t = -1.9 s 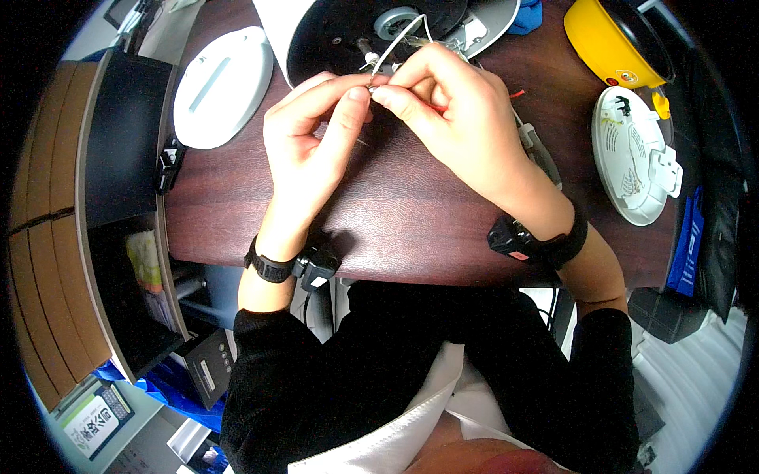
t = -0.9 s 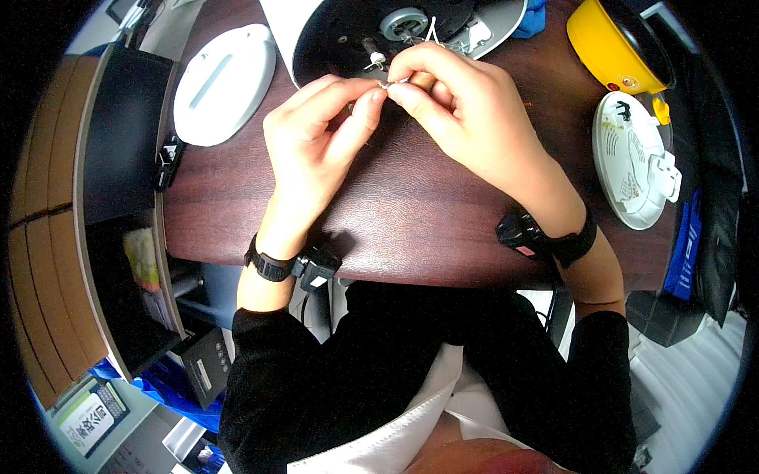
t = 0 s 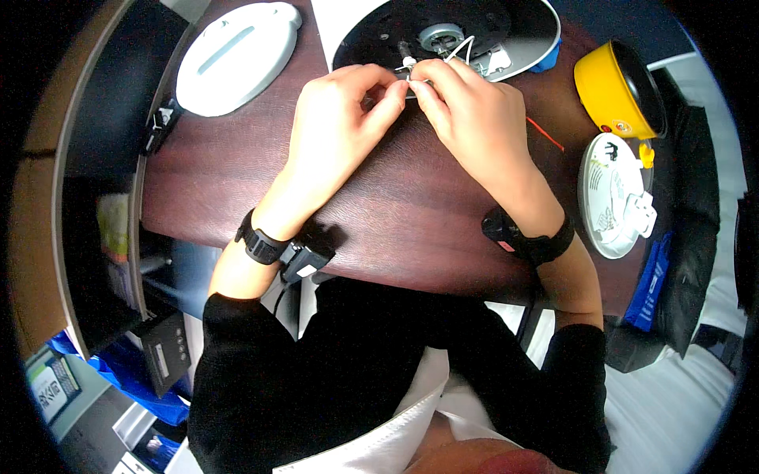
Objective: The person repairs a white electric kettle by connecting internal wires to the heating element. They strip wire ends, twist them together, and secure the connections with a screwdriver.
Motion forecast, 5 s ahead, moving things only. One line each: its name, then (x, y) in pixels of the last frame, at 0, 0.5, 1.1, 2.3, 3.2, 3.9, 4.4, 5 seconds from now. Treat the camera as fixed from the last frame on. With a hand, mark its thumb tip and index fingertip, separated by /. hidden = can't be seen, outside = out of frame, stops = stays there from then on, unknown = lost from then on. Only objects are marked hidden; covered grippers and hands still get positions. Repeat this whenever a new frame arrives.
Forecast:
short red wire: (542, 132) (556, 90) (561, 77) (558, 75) (569, 71) (568, 58) (540, 18) (542, 26)
white internal wire: (461, 47) (444, 35) (454, 30) (431, 60) (441, 65) (449, 61) (434, 61) (439, 61)
left hand: (403, 90)/(394, 85) (402, 83)/(396, 64) (407, 77)/(408, 66) (405, 77)/(408, 75) (412, 78)/(405, 71) (414, 79)/(405, 76) (411, 77)/(402, 78) (418, 83)/(411, 76)
right hand: (414, 88)/(421, 75) (412, 80)/(421, 74) (418, 73)/(430, 68) (418, 73)/(423, 62) (424, 80)/(430, 64) (433, 80)/(434, 61) (426, 69)/(426, 56) (433, 70)/(439, 60)

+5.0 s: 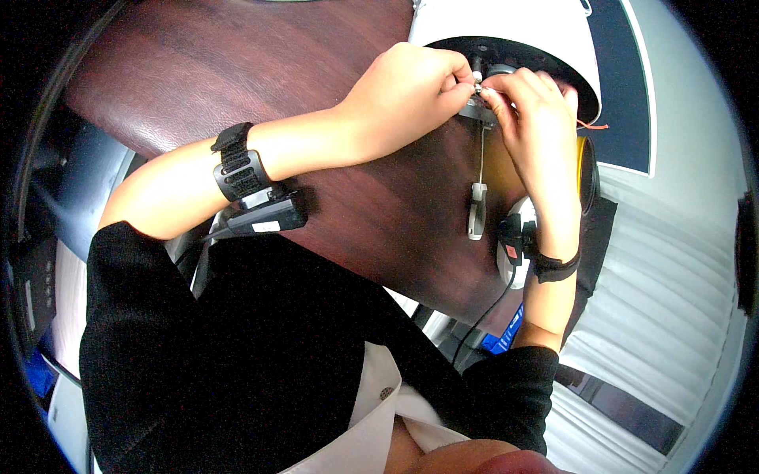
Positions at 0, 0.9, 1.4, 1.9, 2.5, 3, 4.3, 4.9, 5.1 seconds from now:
short red wire: (589, 127) (593, 138) (590, 178) (478, 154) (462, 151) (454, 143) (550, 209) (487, 168) (488, 181)
white internal wire: (489, 87) (499, 92) (511, 96) (510, 97) (521, 89) (521, 89) (521, 89) (413, 77) (401, 69)
small silver screw: (478, 89) (480, 89) (460, 125) (438, 162) (438, 162) (438, 162) (438, 162) hidden hidden
left hand: (469, 92)/(462, 82) (472, 91)/(473, 78) (478, 92)/(478, 78) (475, 82)/(479, 70) (430, 141)/(426, 130) (444, 144)/(445, 133) (454, 148)/(456, 142) (425, 168)/(435, 151) (421, 165)/(430, 156)
right hand: (487, 92)/(494, 88) (487, 96)/(494, 88) (491, 99)/(501, 84) (496, 105)/(502, 87) (465, 157)/(471, 142) (455, 148)/(460, 146) (469, 166)/(470, 156) (487, 177)/(488, 179) (490, 186)/(489, 187)

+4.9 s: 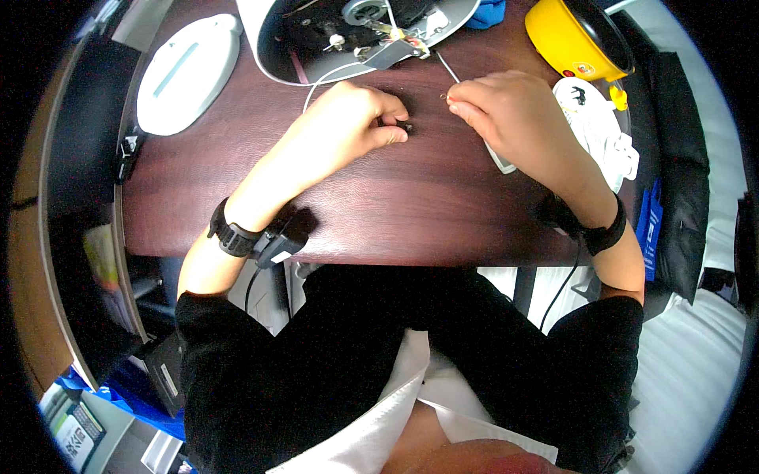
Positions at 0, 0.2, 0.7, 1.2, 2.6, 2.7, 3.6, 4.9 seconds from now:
short red wire: (446, 97) (450, 110) (460, 89) (570, 127) (562, 148) (561, 146) (551, 99) (534, 76)
white internal wire: (320, 82) (311, 83) outside stops
left hand: (399, 138)/(401, 115) (399, 136)/(403, 122) (403, 98)/(411, 93) (400, 75)/(407, 68) (406, 85)/(410, 70) (407, 82)/(412, 74) (402, 85)/(408, 88) (403, 94)/(401, 96)
right hand: (455, 105)/(464, 104) (458, 113)/(466, 113) (468, 97)/(470, 99) (433, 85)/(445, 91) (427, 88)/(438, 90) (427, 88)/(438, 90) (428, 97)/(433, 94) (417, 102)/(426, 98)

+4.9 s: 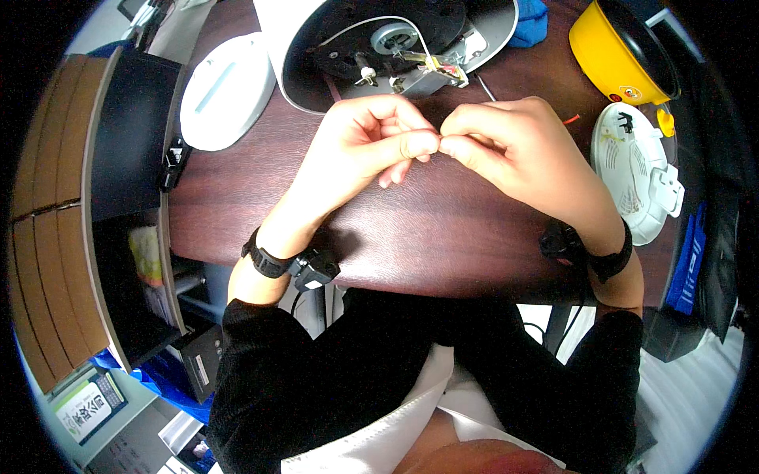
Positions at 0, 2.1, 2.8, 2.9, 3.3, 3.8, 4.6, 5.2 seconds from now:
short red wire: (570, 120) (565, 121) (442, 151) (441, 152) (440, 149) (569, 141) (456, 130) (399, 132)
white internal wire: (382, 18) (419, 75) (429, 87) (429, 87) (428, 85) (430, 82) (436, 40) (424, 49)
small silver screw: hidden (439, 149) (440, 165) (440, 165) (437, 165) (440, 144) (399, 105) (376, 86)
left hand: (431, 139)/(431, 139) (425, 118)/(433, 109) (421, 121)/(446, 117) (421, 118)/(442, 119) (424, 119)/(436, 115) (430, 128)/(435, 116) (372, 126)/(380, 112) (355, 97)/(367, 94)
right hand: (446, 148)/(457, 141) (447, 158)/(456, 151) (443, 171)/(444, 162) (442, 173)/(443, 165) (438, 175)/(443, 164) (442, 156)/(454, 146) (394, 109)/(396, 104) (376, 93)/(374, 93)

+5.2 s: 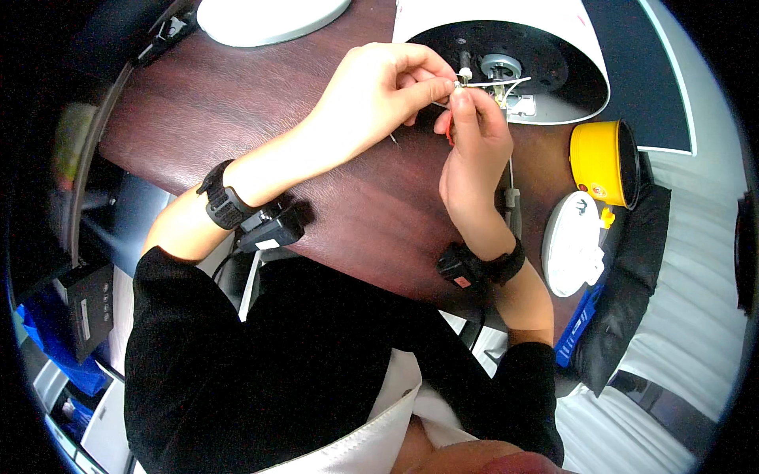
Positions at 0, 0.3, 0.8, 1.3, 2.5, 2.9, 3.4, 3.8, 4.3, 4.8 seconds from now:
short red wire: (449, 134) (442, 128) hidden hidden hidden (521, 120) (523, 115) (524, 112) (501, 151) (482, 161)
white internal wire: (498, 83) (493, 85) (496, 81) (502, 69) (533, 70) hidden hidden hidden (555, 100) (553, 95)
left hand: (450, 85)/(450, 88) (442, 83)/(441, 82) (426, 83)/(439, 73) (426, 91)/(439, 76) (454, 83)/(474, 72) (503, 72)/(512, 66) (521, 75)/(522, 69) (518, 81)/(519, 73) (519, 87)/(522, 81) (517, 93)/(516, 79)
right hand: (457, 93)/(448, 90) (450, 92)/(445, 84) (453, 80)/(475, 80) (450, 77)/(469, 72) (486, 78)/(499, 79) (528, 77)/(536, 80) (531, 84)/(542, 84) (529, 87)/(538, 88) (529, 89)/(518, 101) (527, 91)/(515, 100)

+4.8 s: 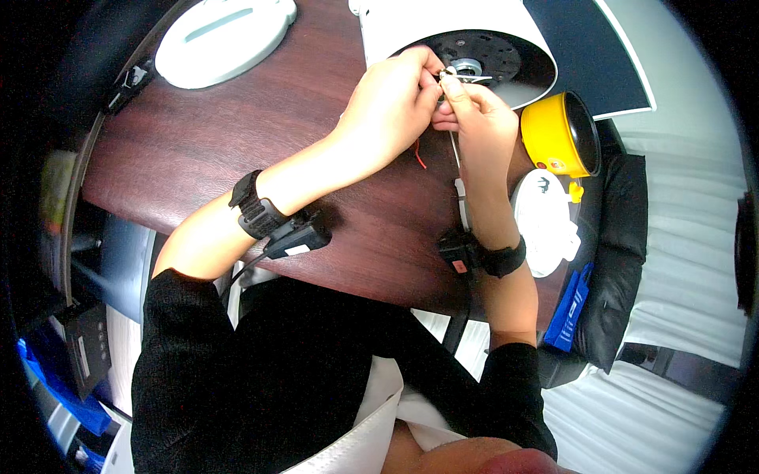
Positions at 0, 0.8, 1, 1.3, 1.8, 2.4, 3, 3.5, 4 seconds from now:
short red wire: (419, 154) (417, 152) (416, 154) (416, 154) (417, 156) (420, 154) (409, 153) (403, 151) (410, 151)
white internal wire: (476, 77) (460, 78) (460, 77) (459, 76) (453, 73) (448, 76) (448, 76) (462, 84) (459, 90)
left hand: (439, 83)/(436, 71) (430, 82)/(428, 68) (430, 81)/(425, 68) (427, 83)/(424, 68) (428, 84)/(426, 69) (427, 90)/(426, 77) (414, 95)/(410, 76) (428, 98)/(426, 84) (448, 107)/(443, 101)
right hand: (449, 79)/(441, 91) (440, 77)/(459, 78) (437, 79)/(459, 78) (440, 78)/(465, 74) (462, 74)/(472, 72) (453, 76)/(463, 72) (437, 82)/(446, 73) (450, 88)/(452, 79) (474, 102)/(475, 92)

